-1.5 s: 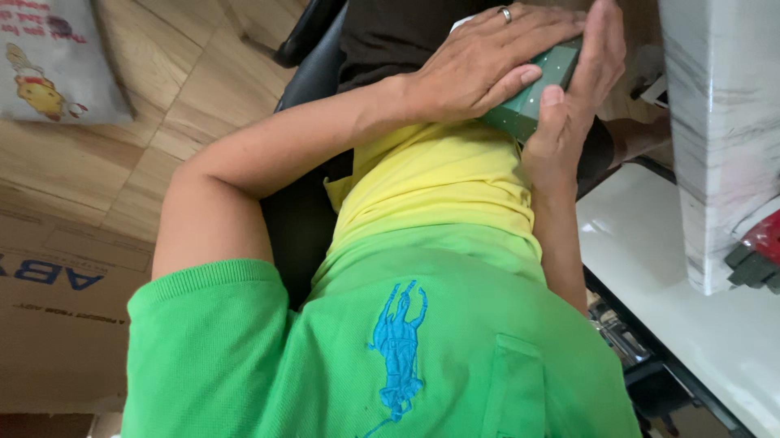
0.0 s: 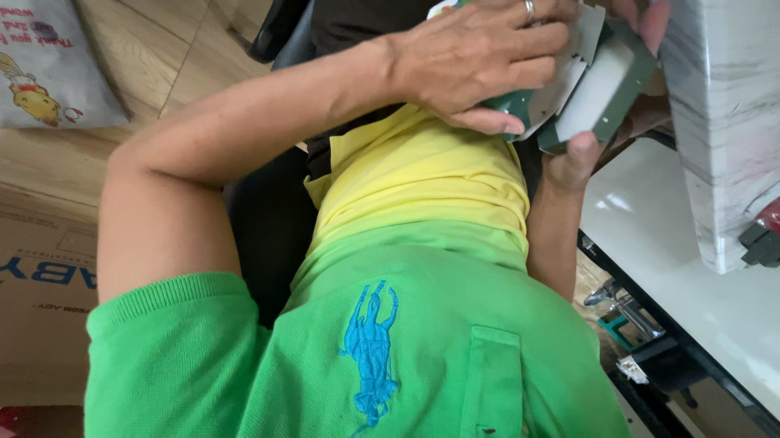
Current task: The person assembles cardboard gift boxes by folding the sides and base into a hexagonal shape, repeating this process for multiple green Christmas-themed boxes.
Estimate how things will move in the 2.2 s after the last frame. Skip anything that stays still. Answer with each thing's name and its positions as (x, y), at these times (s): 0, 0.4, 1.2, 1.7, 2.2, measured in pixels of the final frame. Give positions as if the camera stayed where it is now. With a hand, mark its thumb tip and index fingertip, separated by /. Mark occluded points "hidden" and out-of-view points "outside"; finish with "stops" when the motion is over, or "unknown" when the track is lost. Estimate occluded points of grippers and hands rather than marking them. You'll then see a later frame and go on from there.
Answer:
green Christmas cardboard gift box: (555, 75) (534, 66) (521, 68) (513, 63) (506, 58)
left hand: (529, 137)/(526, 77) (533, 115)/(543, 75) (513, 135)/(544, 27) (506, 124)/(527, 27) (492, 110)/(513, 10)
right hand: (564, 136)/(613, 41) (519, 105)/(621, 2) (513, 145)/(601, 38) (483, 103)/(587, 17) (500, 86)/(574, 29)

